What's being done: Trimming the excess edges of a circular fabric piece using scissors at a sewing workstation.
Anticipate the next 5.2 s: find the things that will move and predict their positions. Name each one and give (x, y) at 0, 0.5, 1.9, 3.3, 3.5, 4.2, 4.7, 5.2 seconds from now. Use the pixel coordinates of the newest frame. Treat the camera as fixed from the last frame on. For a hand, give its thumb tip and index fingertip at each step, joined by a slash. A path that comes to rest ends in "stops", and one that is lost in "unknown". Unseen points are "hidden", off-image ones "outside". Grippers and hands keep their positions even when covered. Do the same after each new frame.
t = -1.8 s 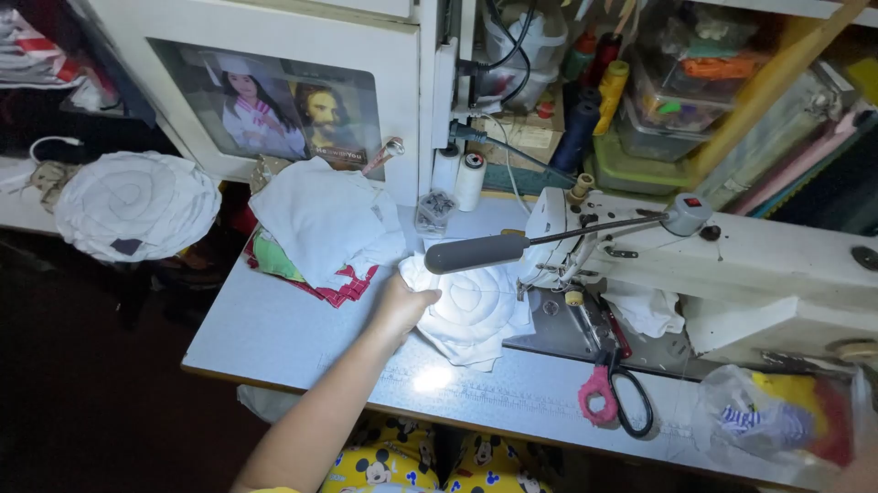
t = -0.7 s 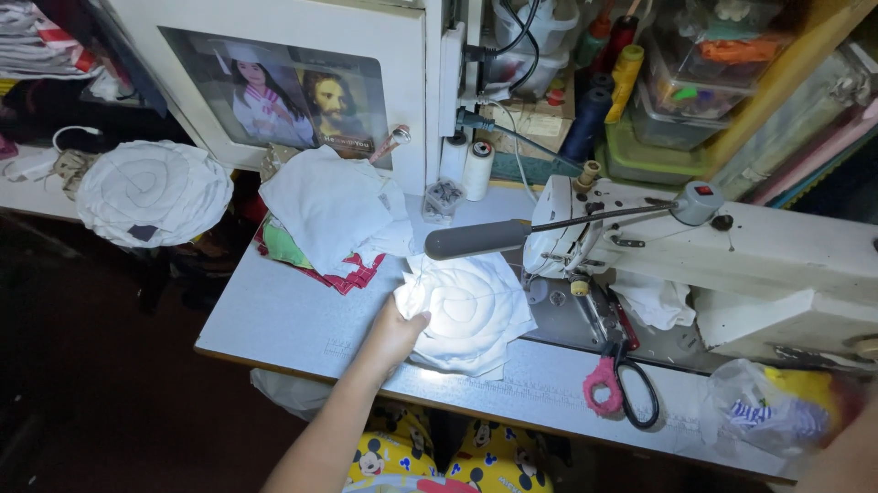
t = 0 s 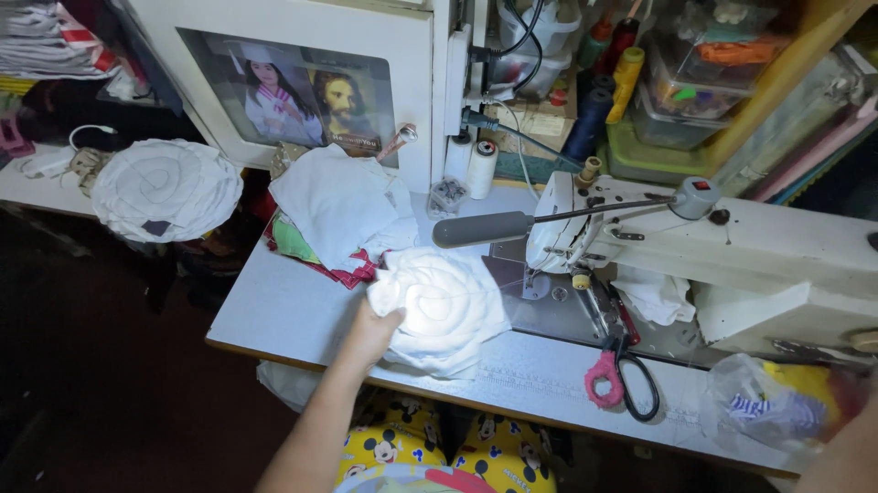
white spiral-stitched round fabric pad: (436, 310) (413, 327) (419, 317) (416, 317) (414, 326) (441, 355) (441, 355) (447, 345)
small red thread snips: (624, 318) (618, 313) (516, 322) (556, 333) (556, 333) (567, 316) (436, 291) (418, 364)
left hand: (414, 312)/(391, 287) (451, 304)/(466, 282) (467, 311)/(515, 292) (358, 261)/(361, 257) (320, 317)/(324, 312) (440, 271)/(440, 279) (433, 251)/(431, 257) (408, 252)/(416, 243)

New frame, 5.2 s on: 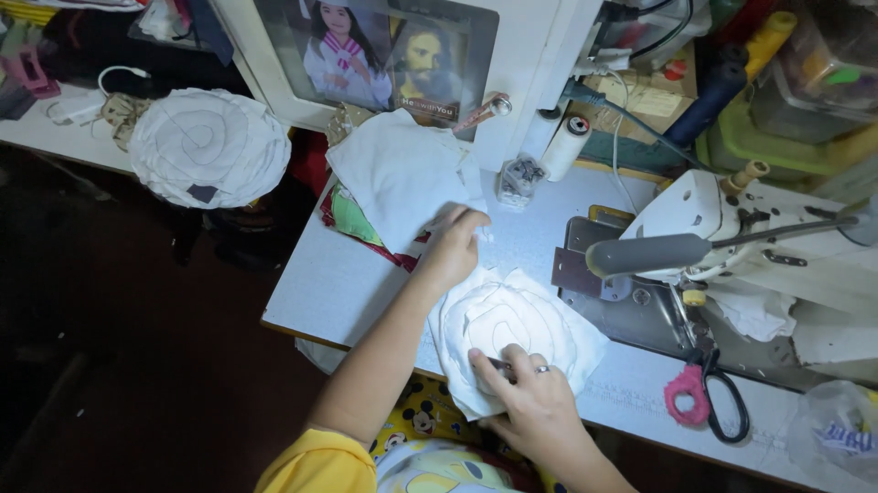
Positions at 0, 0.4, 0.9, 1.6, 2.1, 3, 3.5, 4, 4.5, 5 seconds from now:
white spiral-stitched round fabric pad: (510, 337) (554, 364) (549, 346) (544, 344) (546, 344) (566, 346) (569, 347) (569, 347) (584, 350) (584, 350)
small red thread snips: (499, 366) hidden hidden hidden (529, 322) (550, 320) (549, 317) (535, 321) (537, 316) (562, 322)
left hand: (476, 236)/(486, 228) (482, 301)/(524, 298) (483, 306)/(495, 298) (484, 306)/(493, 308) (468, 289)/(478, 289) (512, 311)/(515, 312) (511, 312)/(514, 314) (500, 309)/(500, 314) (481, 275)/(484, 276) (434, 255)/(441, 253)
right hand: (491, 414)/(476, 352) (574, 368)/(602, 325) (610, 350)/(626, 313) (576, 334)/(559, 314) (529, 329)/(520, 317) (553, 329)/(547, 325) (550, 323)/(547, 317) (540, 329)/(539, 320) (538, 322)/(539, 317) (559, 325)/(559, 317)

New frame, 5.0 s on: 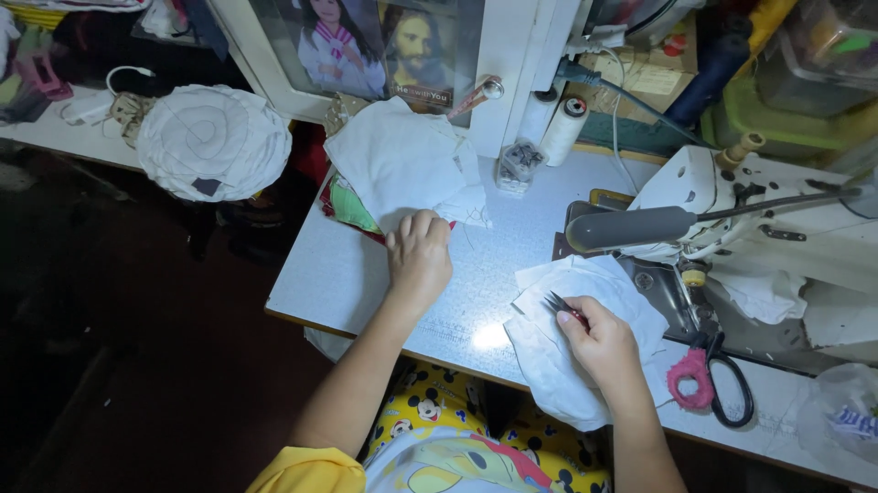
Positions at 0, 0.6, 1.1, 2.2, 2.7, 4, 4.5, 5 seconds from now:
small red thread snips: (567, 310) (579, 315) (581, 317) (544, 309) (552, 319) outside outside outside
left hand: (438, 245)/(446, 242) (481, 290)/(473, 243) (504, 314)/(503, 288) (485, 267)/(482, 272) (460, 264)/(467, 243) unknown
right hand: (564, 313)/(565, 305) (577, 323)/(574, 309) (579, 325)/(577, 309) (547, 318)/(550, 303) (542, 319)/(543, 300) outside outside outside

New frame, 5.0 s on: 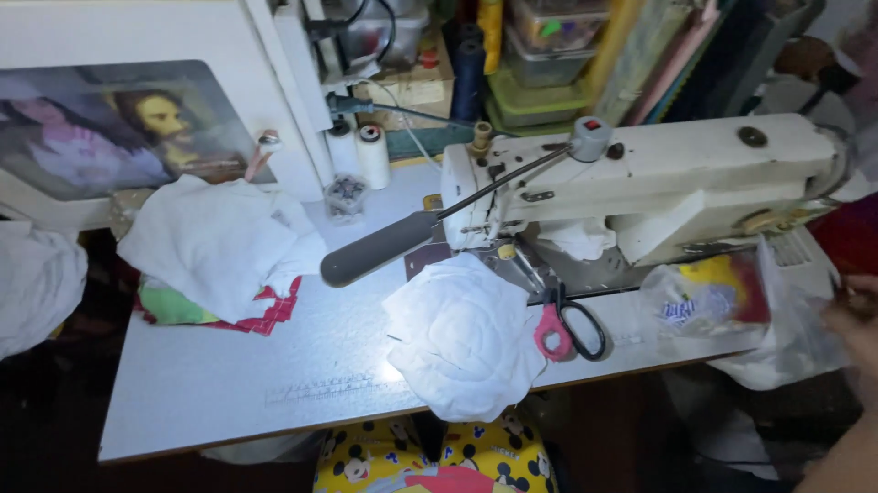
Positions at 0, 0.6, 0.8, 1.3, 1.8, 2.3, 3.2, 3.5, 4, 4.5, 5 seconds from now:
white spiral-stitched round fabric pad: (462, 337) (410, 346) (370, 352) (373, 345) (375, 336) (370, 335) (368, 352) (370, 371) (374, 345) (366, 377) (338, 340)
small red thread snips: (837, 290) (526, 287) (503, 285) (528, 294) stops
right hand: (813, 308)/(844, 284) (528, 304)/(528, 277) (508, 299)/(510, 277) (421, 360)/(421, 316) (407, 357)/(405, 358) (384, 448)/(374, 414) (396, 340)/(395, 295) (421, 360)/(402, 320) (373, 359)/(369, 317) (418, 328)/(414, 300) (427, 355)/(432, 319)

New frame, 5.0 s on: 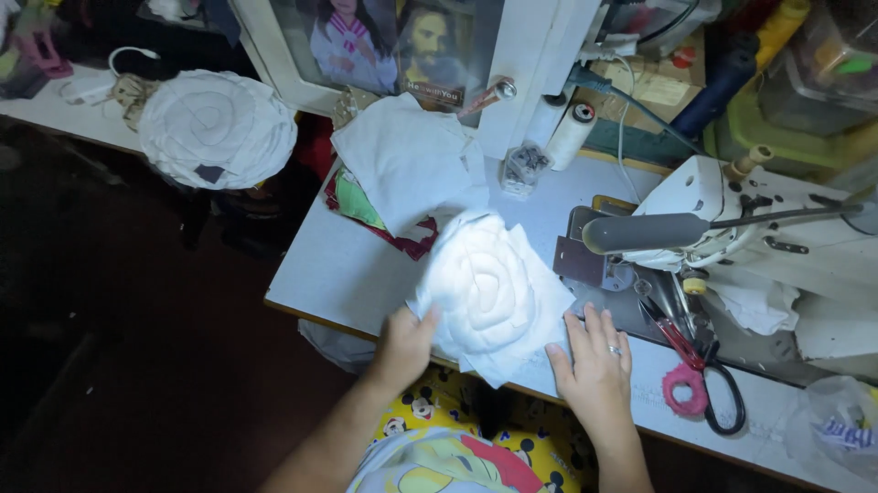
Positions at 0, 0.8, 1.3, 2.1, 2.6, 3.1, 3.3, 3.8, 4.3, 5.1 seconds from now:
white spiral-stitched round fabric pad: (487, 296) (498, 275) (518, 274) (488, 292) (503, 313) (519, 273) (493, 266) (502, 292) (482, 304) (491, 330)
left hand: (439, 310)/(430, 320) (471, 207)/(489, 200) (439, 204)/(488, 204) (522, 306)/(512, 243) (514, 317)/(511, 303) (473, 288)/(497, 283) (414, 254)/(452, 248) (431, 290)/(458, 264) (362, 227)/(381, 201) (480, 396)/(521, 344)
right hand: (554, 347)/(569, 315) (563, 350)/(592, 308) (550, 307)/(556, 269) (609, 304)/(604, 283) (612, 302)/(605, 284) (619, 301)/(611, 281) (627, 299)/(599, 274) (564, 310)/(574, 283) (621, 304)/(616, 282) (627, 311)/(626, 290)

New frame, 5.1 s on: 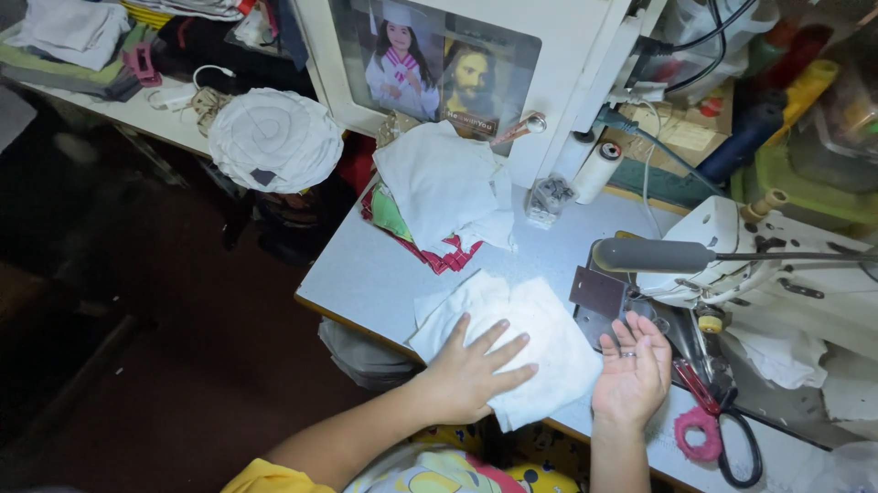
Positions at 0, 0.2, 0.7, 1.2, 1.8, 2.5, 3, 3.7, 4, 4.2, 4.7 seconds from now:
white spiral-stitched round fabric pad: (508, 345) (532, 356) (461, 316) (491, 326) (504, 318) (517, 324) (508, 327) (499, 375) (465, 381) (444, 382) (444, 305)
left hand: (490, 409)/(535, 362) (484, 343)/(511, 322) (364, 253)/(404, 242) (527, 372)/(530, 319) (549, 330)/(549, 284) (535, 356)/(547, 312) (375, 296)/(383, 280) (458, 405)/(468, 384) (427, 399)/(442, 361) (388, 362)/(405, 332) (392, 312)/(394, 270)
right hand: (644, 342)/(644, 321) (645, 342)/(646, 323) (643, 342)/(645, 322) (645, 343)/(645, 324) (642, 340)/(642, 321) (621, 375)/(620, 355) (474, 347)/(483, 305) (463, 390)/(477, 349) (505, 381)/(517, 324) (497, 359)/(491, 321) (485, 300)/(487, 277)

